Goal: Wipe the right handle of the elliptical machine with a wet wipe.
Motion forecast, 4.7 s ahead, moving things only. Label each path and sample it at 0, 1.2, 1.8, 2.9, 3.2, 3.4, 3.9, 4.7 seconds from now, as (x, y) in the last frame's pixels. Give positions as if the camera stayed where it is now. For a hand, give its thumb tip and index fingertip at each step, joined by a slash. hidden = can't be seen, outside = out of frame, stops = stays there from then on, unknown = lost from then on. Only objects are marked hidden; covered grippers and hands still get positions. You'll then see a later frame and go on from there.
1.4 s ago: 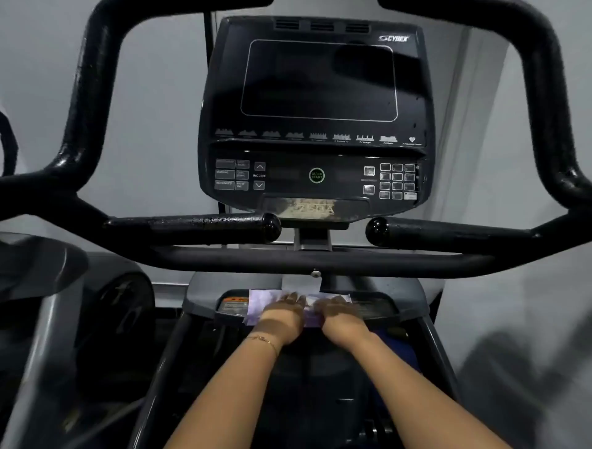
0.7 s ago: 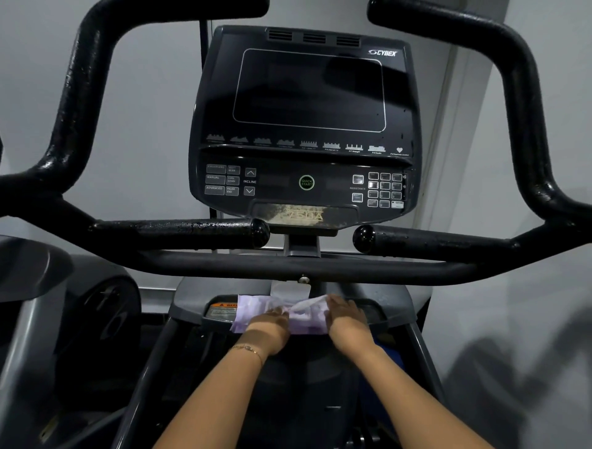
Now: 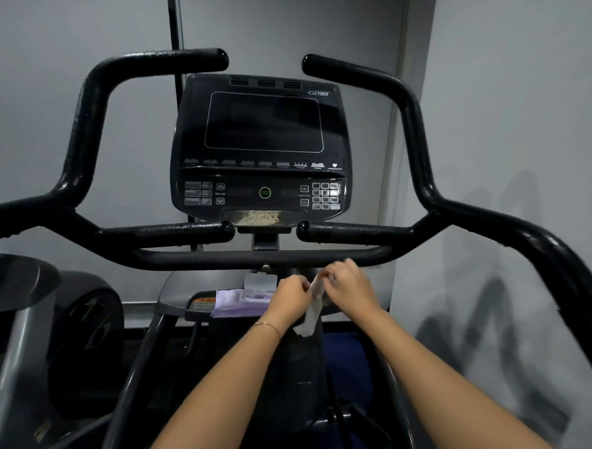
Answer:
white wet wipe: (313, 304) (338, 226) (313, 220) (319, 224) (325, 224) (340, 222) (338, 225) (370, 223)
left hand: (313, 286)/(312, 296) (321, 223)/(325, 220) (304, 229)/(305, 220) (304, 228)/(304, 221) (307, 229)/(303, 222) (308, 229)/(301, 220) (308, 231)/(304, 222) (309, 233)/(304, 225)
right hand: (324, 273)/(319, 270) (342, 224)/(337, 217) (318, 218)/(316, 213) (324, 224)/(329, 229) (331, 224)/(330, 233) (351, 225)/(344, 226) (343, 223)/(347, 236) (374, 216)/(372, 217)

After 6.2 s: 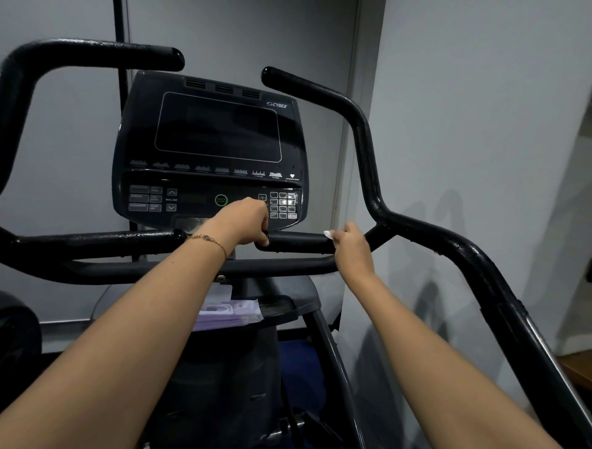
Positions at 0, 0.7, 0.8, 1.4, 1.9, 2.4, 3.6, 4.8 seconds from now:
white wet wipe: (329, 235) (352, 236) (341, 234) (305, 231) (276, 229) (285, 235) (284, 264) (318, 264)
right hand: (334, 237)/(334, 240) (359, 235)/(358, 245) (353, 236)/(348, 235) (324, 230)/(316, 236) (287, 231)/(279, 224) (286, 234)/(286, 232) (283, 259)/(281, 256) (316, 259)/(320, 257)

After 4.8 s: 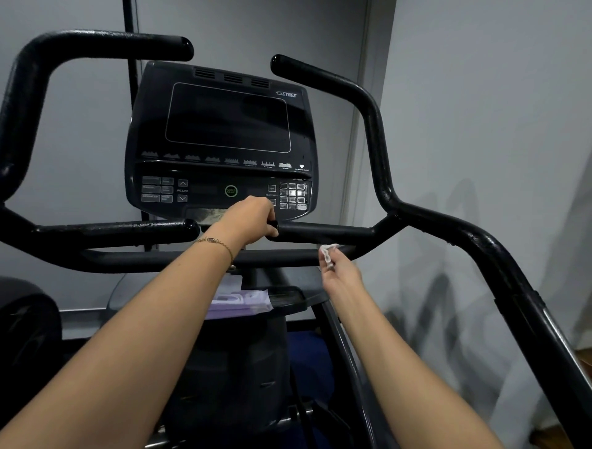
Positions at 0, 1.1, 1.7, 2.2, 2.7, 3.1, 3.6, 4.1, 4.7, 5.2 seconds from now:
white wet wipe: (327, 255) (360, 253) (351, 236) (338, 231) (319, 224) (304, 219) (314, 220) (345, 224) (361, 229) (361, 243)
right hand: (326, 250)/(330, 248) (361, 256)/(361, 248) (354, 228)/(352, 231) (338, 224)/(340, 231) (327, 222)/(321, 219) (317, 218)/(307, 215) (322, 214)/(312, 211) (363, 222)/(357, 228) (373, 232)/(365, 224) (367, 242)/(358, 239)

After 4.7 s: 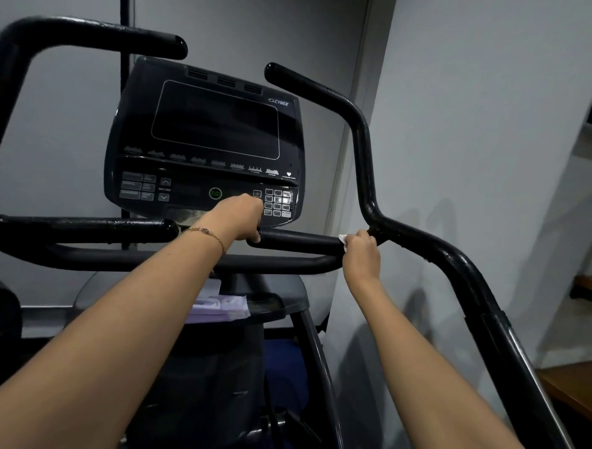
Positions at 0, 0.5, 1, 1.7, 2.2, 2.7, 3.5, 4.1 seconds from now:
white wet wipe: (343, 241) (342, 255) (373, 270) (379, 245) (342, 160) (314, 111) (294, 69) (301, 73)
left hand: (257, 238)/(253, 230) (255, 233)/(259, 225) (381, 263)/(378, 260) (372, 223)/(370, 223) (338, 151)/(339, 139) (266, 80)/(272, 76) (250, 78)/(275, 58) (251, 76)/(273, 60)
right hand: (354, 244)/(347, 235) (348, 254)/(339, 250) (369, 260)/(369, 260) (377, 227)/(377, 225) (350, 154)/(343, 150) (311, 100)/(309, 99) (296, 64)/(296, 66) (305, 72)/(301, 70)

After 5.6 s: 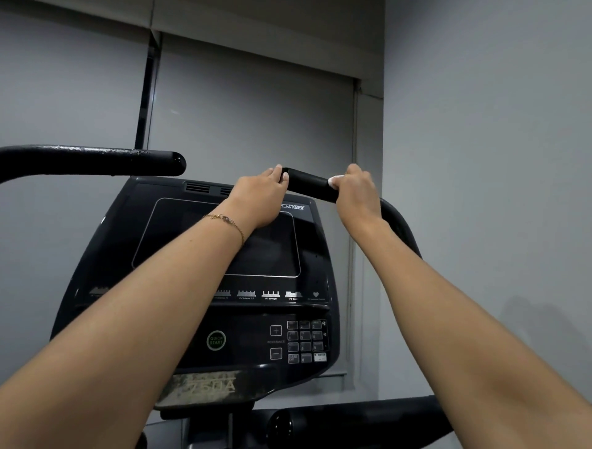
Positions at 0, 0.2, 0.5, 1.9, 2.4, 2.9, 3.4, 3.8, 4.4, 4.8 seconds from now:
white wet wipe: (334, 181) (344, 188) (349, 189) (342, 216) (308, 206) (286, 200) (321, 175) (300, 170) (307, 172) (389, 194)
left hand: (270, 188)/(287, 164) (271, 187)/(285, 164) (266, 185)/(285, 164) (262, 184)/(285, 166) (256, 181)/(287, 165) (253, 179)/(289, 166) (261, 184)/(288, 166) (260, 185)/(288, 165) (262, 183)/(288, 165) (304, 200)/(321, 169)
right hand: (339, 180)/(336, 187) (350, 189)/(345, 200) (355, 190)/(351, 199) (339, 210)/(339, 207) (307, 204)/(311, 199) (283, 199)/(283, 191) (324, 180)/(317, 175) (307, 165)/(304, 163) (312, 166)/(310, 166) (386, 190)/(383, 187)

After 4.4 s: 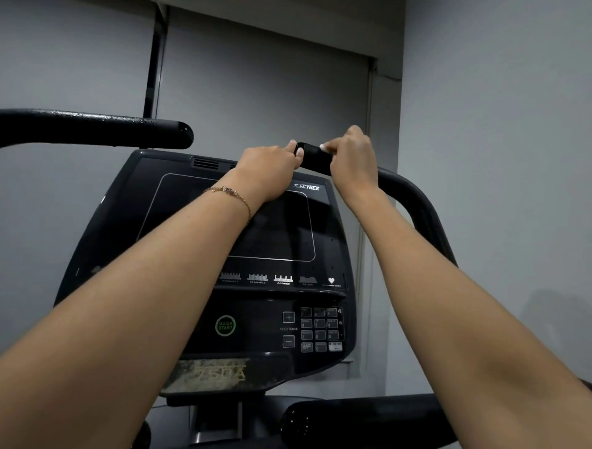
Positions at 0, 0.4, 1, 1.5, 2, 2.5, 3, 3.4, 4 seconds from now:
white wet wipe: (325, 147) (415, 172) (417, 193) (414, 187) (407, 198) (416, 210) (424, 230) (428, 245) (439, 294)
left hand: (276, 157)/(305, 138) (321, 177)/(341, 143) (331, 167)/(343, 151) (324, 169)/(351, 145) (322, 172)/(349, 146) (323, 173)/(348, 147) (324, 174)/(349, 148) (324, 177)/(347, 151) (374, 411)/(385, 387)
right hand: (331, 140)/(328, 140) (413, 168)/(409, 165) (424, 196)/(414, 199) (426, 187)/(410, 187) (418, 200)/(400, 201) (422, 215)/(415, 215) (427, 229)/(428, 234) (427, 244)/(431, 252) (442, 294)/(443, 295)

